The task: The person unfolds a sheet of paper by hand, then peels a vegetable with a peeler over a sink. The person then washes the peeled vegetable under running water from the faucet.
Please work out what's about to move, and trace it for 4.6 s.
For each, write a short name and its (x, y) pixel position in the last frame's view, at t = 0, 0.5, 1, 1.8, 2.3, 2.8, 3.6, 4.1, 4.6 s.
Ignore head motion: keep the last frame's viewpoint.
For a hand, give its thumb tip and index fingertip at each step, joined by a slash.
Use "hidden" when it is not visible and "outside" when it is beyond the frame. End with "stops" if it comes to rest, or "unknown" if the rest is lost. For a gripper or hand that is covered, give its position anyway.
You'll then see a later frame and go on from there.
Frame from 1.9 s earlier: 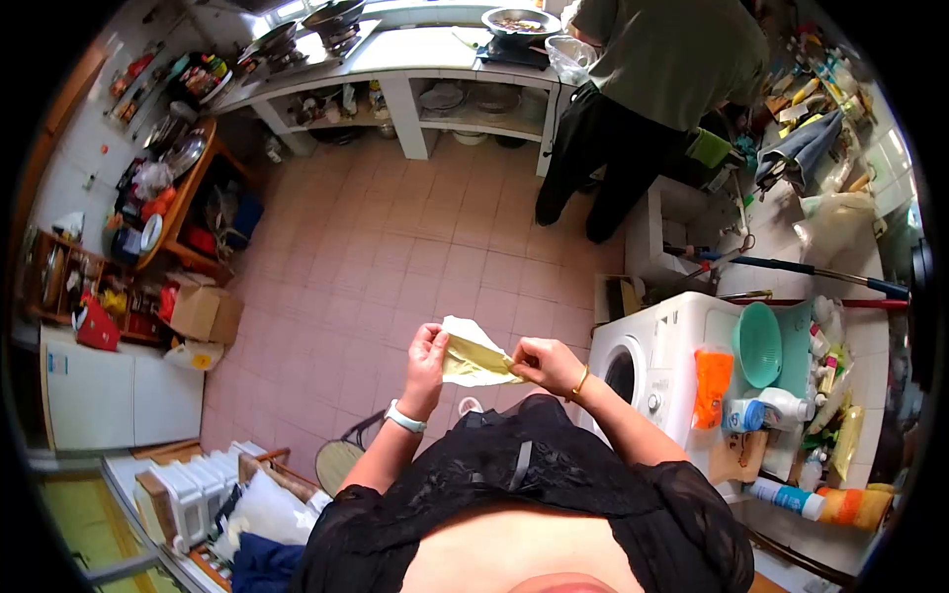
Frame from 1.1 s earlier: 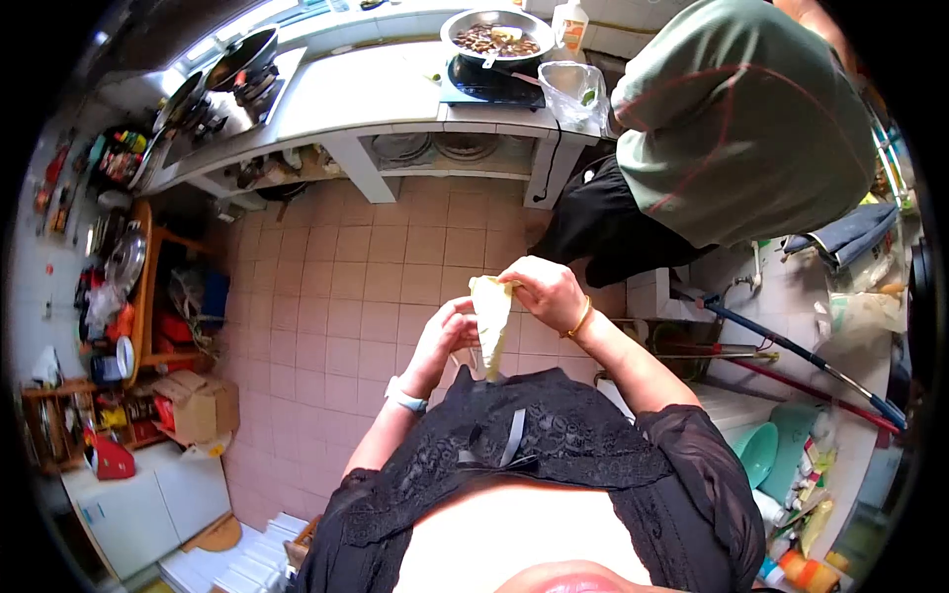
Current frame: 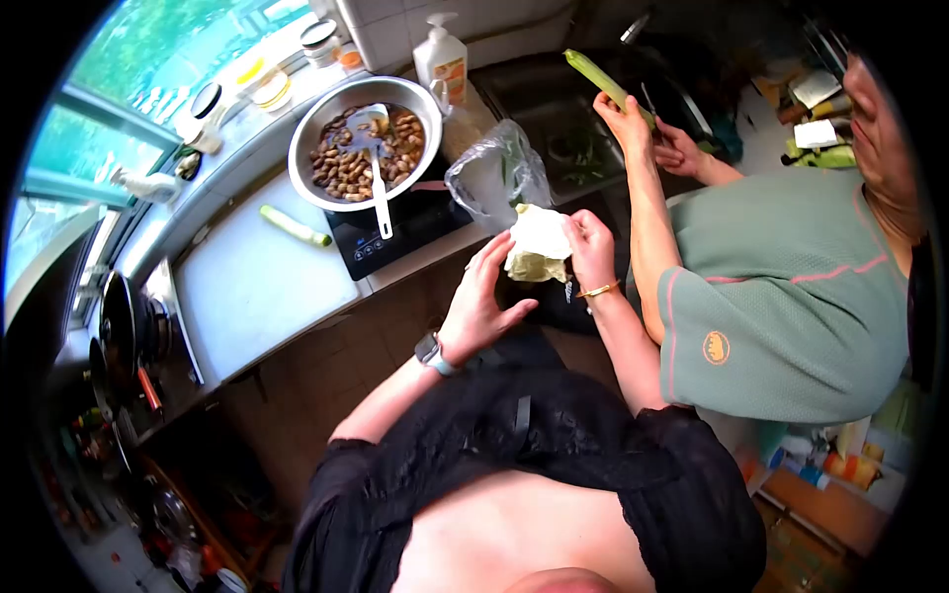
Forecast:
pale yellow sheet of paper: (538, 242) (501, 253) (519, 236) (551, 173) (543, 175) (542, 249) hidden hidden hidden
left hand: (532, 302)/(516, 241) (490, 232)/(501, 219) (485, 212)/(497, 218) (501, 170)/(512, 169) (531, 176)/(523, 174) (542, 256)/(549, 259) (424, 302)/(432, 299) (415, 342)/(419, 340) (505, 234)/(517, 239)
right hand: (563, 219)/(564, 230) (526, 228)/(542, 224) (548, 202)/(562, 204) (578, 201)/(583, 196) (566, 207)/(567, 194) (549, 253)/(545, 239) (569, 244)/(563, 255) (606, 195)/(606, 188) (536, 239)/(539, 239)

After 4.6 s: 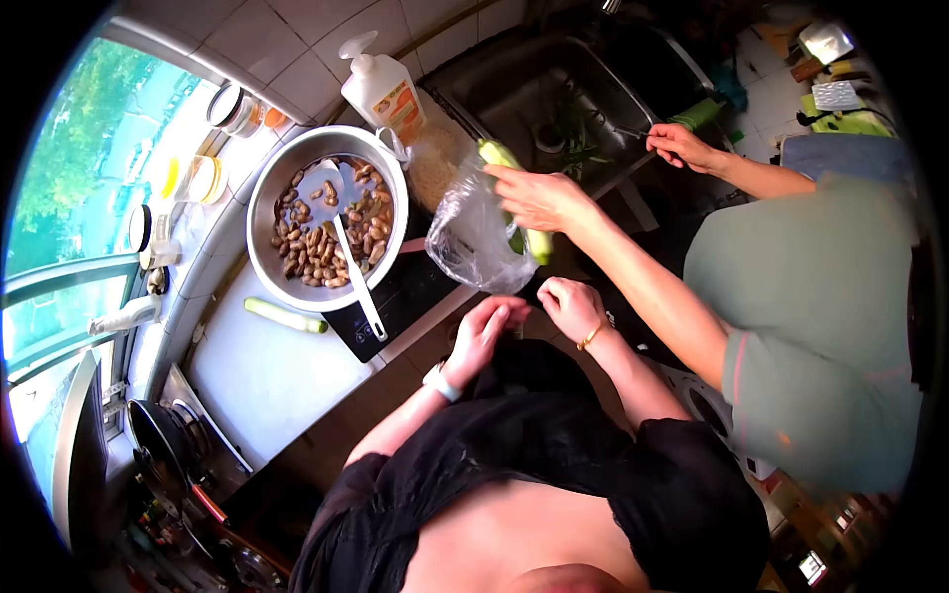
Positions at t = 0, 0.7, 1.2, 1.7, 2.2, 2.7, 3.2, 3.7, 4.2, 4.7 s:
pale green peeled gourd: (517, 197) (475, 217) (484, 234) (492, 252) (577, 184) (550, 182) (549, 240) (508, 289) (463, 287) (438, 282)
left hand: (507, 308)/(522, 304) (467, 324)/(471, 306) (462, 328)/(471, 317) (471, 266)/(479, 251) (586, 187)/(567, 164) (558, 196)/(540, 177) (493, 222)/(507, 195) (441, 272)/(460, 243) (404, 293)/(419, 282) (403, 287)/(391, 266)
right hand: (544, 293)/(548, 292) (475, 233)/(492, 216) (464, 225)/(485, 235) (497, 266)/(501, 267) (616, 166)/(606, 146) (573, 150)/(563, 158) (536, 222)/(508, 216) (485, 197)/(481, 178) (478, 174)/(459, 151) (471, 179)/(458, 160)

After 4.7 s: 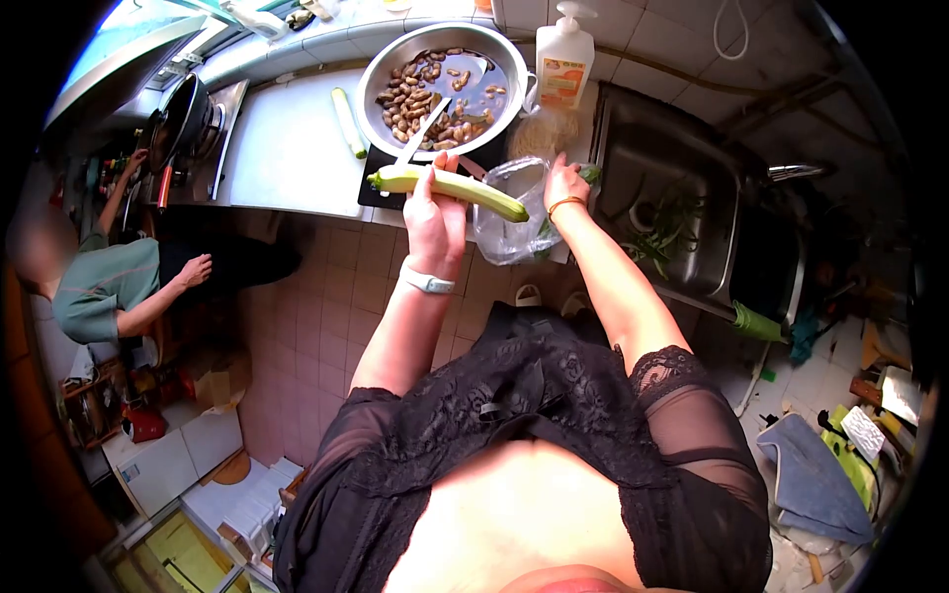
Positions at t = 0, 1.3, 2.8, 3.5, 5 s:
pale green peeled gourd: (449, 184) (552, 193) (666, 223) (674, 224) (645, 261)
metal vegetable peeler: hidden (624, 183) (697, 216) (694, 216) (707, 195)
left hand: (429, 169)/(438, 151) (553, 186)/(544, 167) (675, 233)/(666, 217) (674, 235)/(678, 213) (663, 217)/(664, 231)
right hand: (559, 171)/(566, 152) (627, 201)/(615, 209) (698, 224)/(700, 233) (700, 229)/(698, 241) (711, 216)/(710, 222)

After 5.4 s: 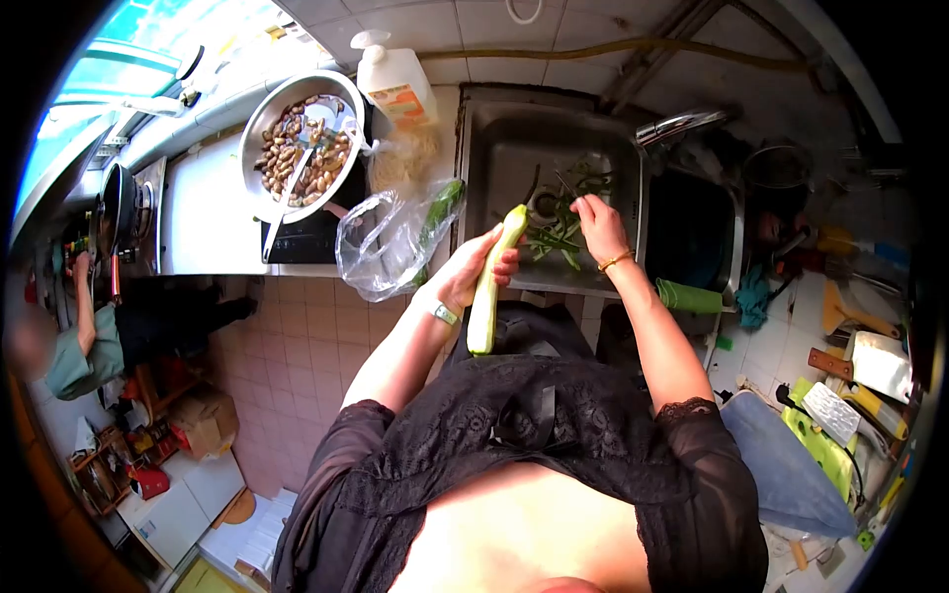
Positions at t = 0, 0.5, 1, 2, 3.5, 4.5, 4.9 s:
pale green peeled gourd: (491, 279) (503, 268) (498, 270) (488, 212) (504, 276) (518, 282) (486, 257)
metal vegetable peeler: (566, 187) (539, 182) (556, 198) (546, 196) (554, 212) (537, 224) (498, 190)
left hand: (502, 224)/(524, 238) (525, 229)/(531, 228) (511, 227)/(526, 234) (448, 194)/(456, 184) (522, 233)/(533, 243) (539, 255)/(545, 269) (481, 268)/(485, 267)
right hand: (578, 200)/(578, 208) (550, 207)/(552, 213) (571, 214)/(575, 221) (541, 243)/(542, 231) (576, 224)/(577, 230) (544, 255)/(546, 251) (508, 216)/(507, 211)

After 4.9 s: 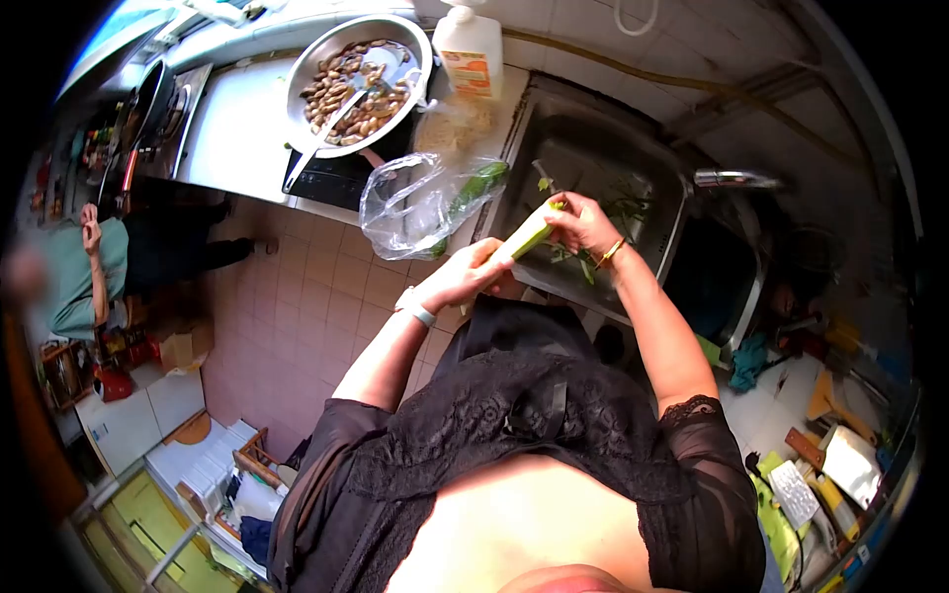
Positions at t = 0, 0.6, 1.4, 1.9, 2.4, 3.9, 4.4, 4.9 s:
pale green peeled gourd: (515, 246) (512, 143) (492, 138) stops
metal vegetable peeler: (546, 184) (558, 103) (508, 149) (487, 155) (511, 248) (610, 229) (540, 268) (530, 270)
dark green gourd: (467, 197) (467, 197) (427, 206) (347, 239) (510, 196) (537, 219) (563, 214) (547, 220)
left hand: (508, 255)/(510, 255) (440, 244)/(436, 225) (413, 243)/(408, 205) (322, 300)/(332, 267) (473, 221)/(492, 224) (511, 239)/(529, 250) (530, 231)/(554, 240) (523, 246)/(540, 251)
right hand: (548, 212)/(548, 207) (548, 121)/(551, 125) (508, 168)/(511, 172) (480, 172)/(491, 171) (531, 265)/(533, 264) (628, 252)/(612, 254) (566, 290)/(567, 287) (557, 284)/(559, 282)

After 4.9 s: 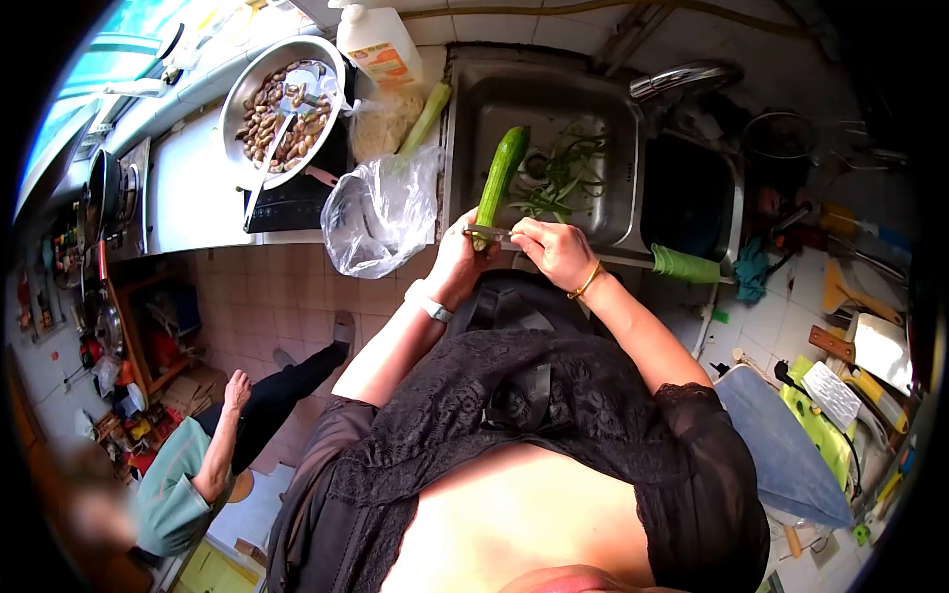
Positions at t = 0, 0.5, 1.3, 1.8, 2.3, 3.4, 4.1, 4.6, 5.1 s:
metal vegetable peeler: (488, 233) (600, 175) (510, 243) (528, 241) (611, 171) (592, 182) (550, 173) (578, 152) (580, 153)
dark green gourd: (497, 181) (513, 205) (506, 178) (513, 195) (510, 208) (499, 203) (521, 226) (535, 222) (530, 222)
left hand: (477, 212)/(496, 212) (479, 234)/(501, 233) (502, 216)/(518, 216) (495, 220)/(516, 232) (495, 224)/(516, 235) (486, 217)/(506, 222) (504, 234)/(527, 236) (507, 236)/(539, 251) (525, 211)/(550, 224)
right hand: (519, 238)/(521, 236) (612, 180)/(619, 185) (542, 251)/(547, 248) (547, 240)/(552, 237) (618, 179)/(618, 182) (601, 191)/(602, 192) (571, 189)/(575, 190) (576, 178)/(550, 177) (572, 180)/(561, 178)

